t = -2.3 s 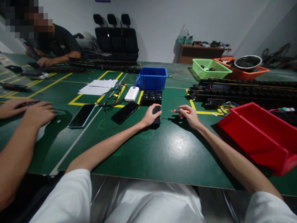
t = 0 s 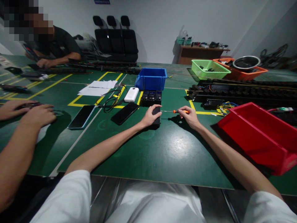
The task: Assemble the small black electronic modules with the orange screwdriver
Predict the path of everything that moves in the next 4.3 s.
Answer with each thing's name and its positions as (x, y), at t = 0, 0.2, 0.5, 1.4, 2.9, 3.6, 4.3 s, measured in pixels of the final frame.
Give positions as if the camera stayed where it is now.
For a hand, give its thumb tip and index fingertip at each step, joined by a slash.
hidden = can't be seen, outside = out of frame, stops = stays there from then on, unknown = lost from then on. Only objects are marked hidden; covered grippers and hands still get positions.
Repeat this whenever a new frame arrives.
orange screwdriver: (175, 111) (175, 111) (175, 111) (176, 112) (179, 105) (179, 105) (178, 111)
left hand: (161, 113)/(162, 107) (161, 113)/(162, 107) (161, 113)/(162, 108) (161, 113)/(162, 107) (151, 100)/(162, 107) (160, 109)/(164, 109) (161, 110)/(160, 108)
right hand: (179, 111)/(178, 112) (179, 111)/(179, 111) (179, 112)/(180, 112) (178, 113)/(178, 111) (184, 107)/(181, 106) (184, 107)/(181, 106) (181, 109)/(180, 111)

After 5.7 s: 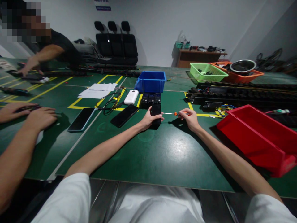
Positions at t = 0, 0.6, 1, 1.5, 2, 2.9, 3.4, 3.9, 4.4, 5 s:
left hand: (162, 115)/(158, 109) (163, 116)/(158, 110) (163, 117)/(157, 109) (163, 118)/(158, 108) (162, 116)/(154, 103) (162, 116)/(156, 105) stops
right hand: (180, 112)/(179, 114) (181, 111)/(180, 112) (182, 110)/(183, 114) (181, 112)/(182, 111) (181, 111)/(182, 108) (180, 113)/(181, 108) (181, 111)/(181, 109) (180, 113)/(181, 110) (181, 112)/(182, 109) (182, 110)/(180, 112)

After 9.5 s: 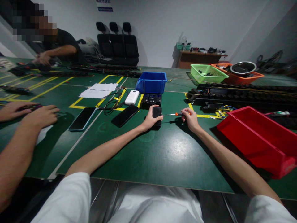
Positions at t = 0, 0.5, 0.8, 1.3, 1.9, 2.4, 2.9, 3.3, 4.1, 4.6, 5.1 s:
orange screwdriver: (177, 114) (178, 114) (178, 114) (178, 115) (178, 119) (177, 116) (177, 116) (179, 123) stops
left hand: (163, 117)/(159, 107) (163, 117)/(159, 107) (163, 117)/(159, 107) (163, 117)/(158, 107) (162, 115)/(158, 106) (159, 111)/(155, 105) stops

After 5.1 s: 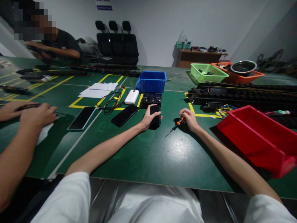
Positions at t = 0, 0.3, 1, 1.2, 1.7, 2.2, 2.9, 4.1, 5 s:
small black electronic module: (155, 115) (156, 115) (156, 115) (156, 115) (156, 115) (157, 114) (157, 113) (152, 113) (128, 94)
orange screwdriver: (179, 123) (178, 123) (178, 124) (178, 123) (178, 123) (178, 123) (178, 123) (177, 111) (178, 110)
left hand: (160, 112)/(157, 106) (161, 113)/(157, 106) (162, 115)/(157, 105) (163, 115)/(157, 105) (163, 116)/(156, 103) (164, 116)/(158, 107) (164, 117)/(158, 106) (152, 106)/(157, 109) (128, 88)/(131, 87)

